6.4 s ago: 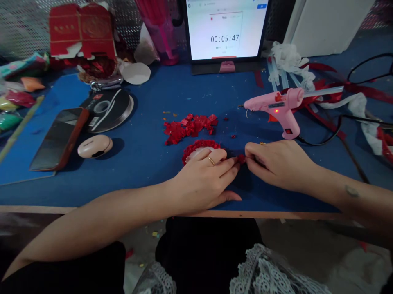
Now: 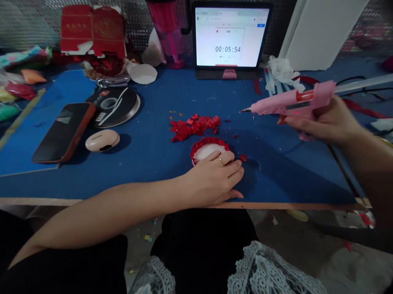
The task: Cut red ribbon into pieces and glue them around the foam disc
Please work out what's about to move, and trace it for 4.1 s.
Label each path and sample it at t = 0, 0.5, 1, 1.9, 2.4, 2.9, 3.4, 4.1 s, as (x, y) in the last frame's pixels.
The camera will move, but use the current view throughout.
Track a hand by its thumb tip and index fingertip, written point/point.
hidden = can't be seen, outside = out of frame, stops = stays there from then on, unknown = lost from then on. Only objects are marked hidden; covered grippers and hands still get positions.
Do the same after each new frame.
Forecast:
pink hot glue gun: (298, 104) (282, 119) stops
small folded red ribbon piece: (243, 158) (243, 158) (244, 158) (246, 168) (245, 172) (245, 172) (246, 170) (248, 170)
left hand: (243, 196)/(241, 170) (242, 196)/(241, 170) (242, 195)/(241, 170) (240, 174)/(240, 174) (237, 176)/(240, 176) (236, 181)/(242, 179) (237, 178)/(241, 180) (236, 177)/(245, 181)
right hand: (281, 123)/(288, 126) (285, 130)/(301, 134) unknown

